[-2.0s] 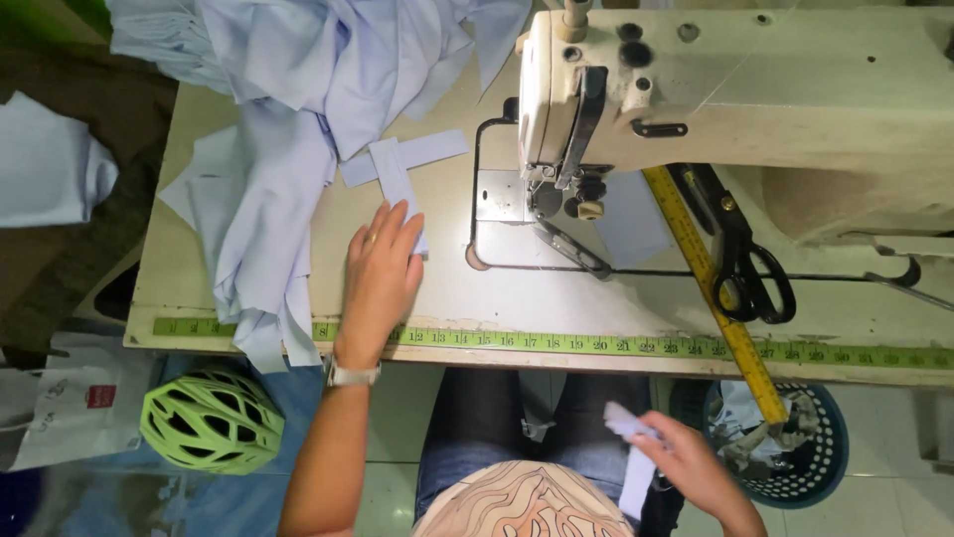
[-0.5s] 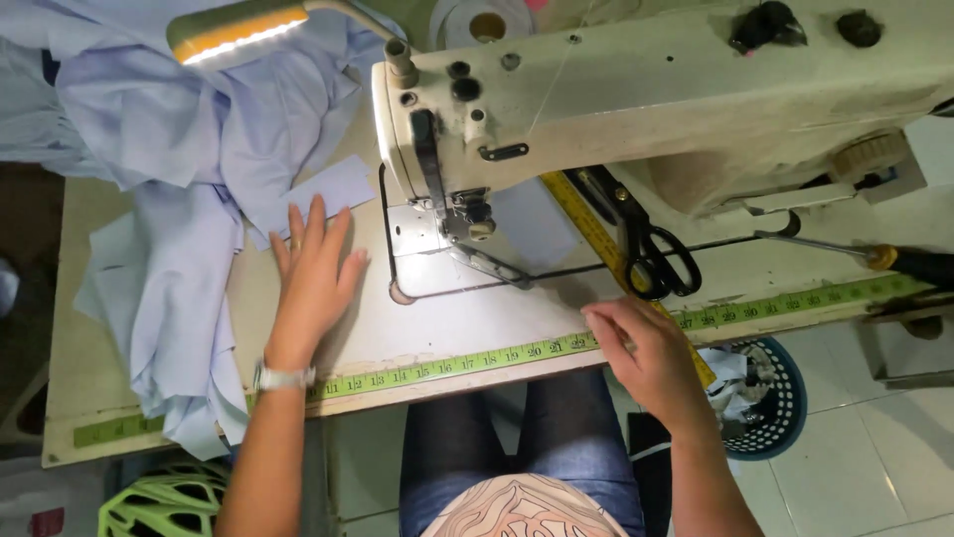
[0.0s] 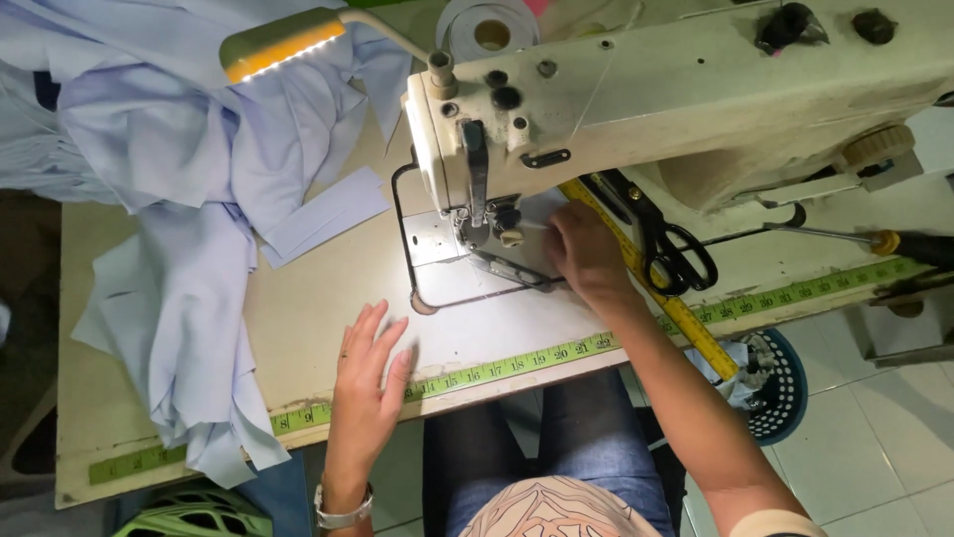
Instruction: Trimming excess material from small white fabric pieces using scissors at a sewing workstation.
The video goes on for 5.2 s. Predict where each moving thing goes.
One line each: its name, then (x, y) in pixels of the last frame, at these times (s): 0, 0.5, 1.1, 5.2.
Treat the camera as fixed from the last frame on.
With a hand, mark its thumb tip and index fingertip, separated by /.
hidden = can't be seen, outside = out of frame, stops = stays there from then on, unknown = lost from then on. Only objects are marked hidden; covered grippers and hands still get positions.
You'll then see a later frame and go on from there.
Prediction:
folded white fabric rectangle: (543, 216) (565, 244) (501, 330) (387, 352)
dark metal thread snips: (511, 270) (511, 270) (511, 275) (587, 237)
left hand: (405, 356)/(408, 321) (482, 361)/(492, 335) (465, 370)/(478, 348) (406, 139)/(415, 135)
right hand: (547, 237)/(551, 235) (583, 252)/(576, 247) (530, 291)/(521, 272) unknown

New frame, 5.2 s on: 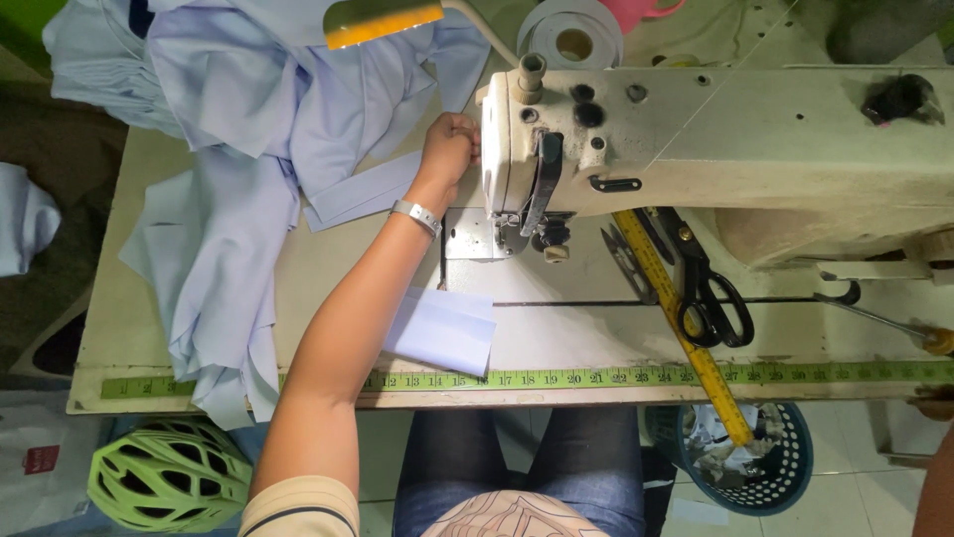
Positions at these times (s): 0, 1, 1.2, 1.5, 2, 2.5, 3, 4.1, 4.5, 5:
left hand: (466, 132)/(476, 130) (526, 405)/(546, 419) (536, 417)/(553, 433) (524, 409)/(522, 404) (502, 304)/(518, 293) (532, 359)/(539, 360) (480, 290)/(511, 273) (393, 262)/(424, 254) (416, 353)/(422, 320) (438, 354)/(442, 320)

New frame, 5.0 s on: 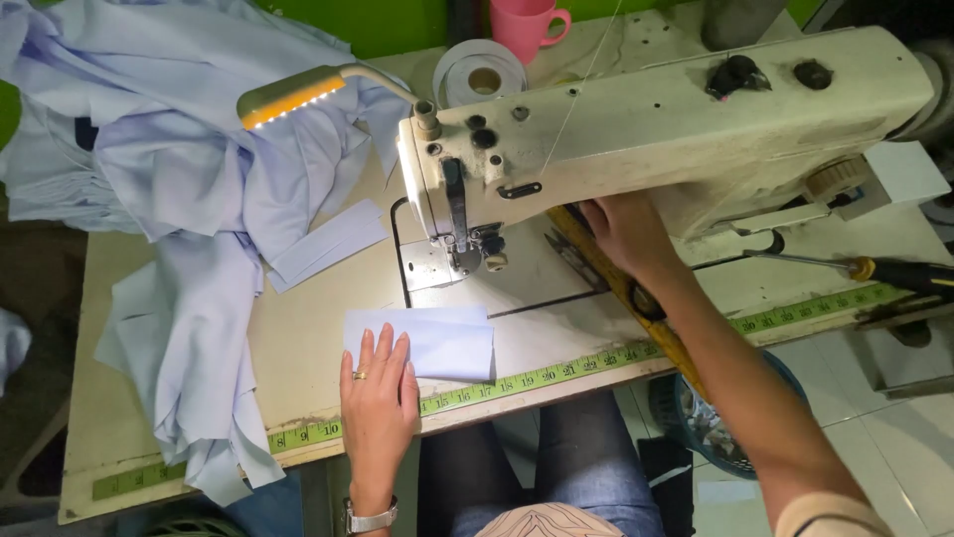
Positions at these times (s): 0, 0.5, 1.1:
right hand: (586, 222)/(580, 206) (565, 198)/(562, 191) (557, 215)/(557, 215)

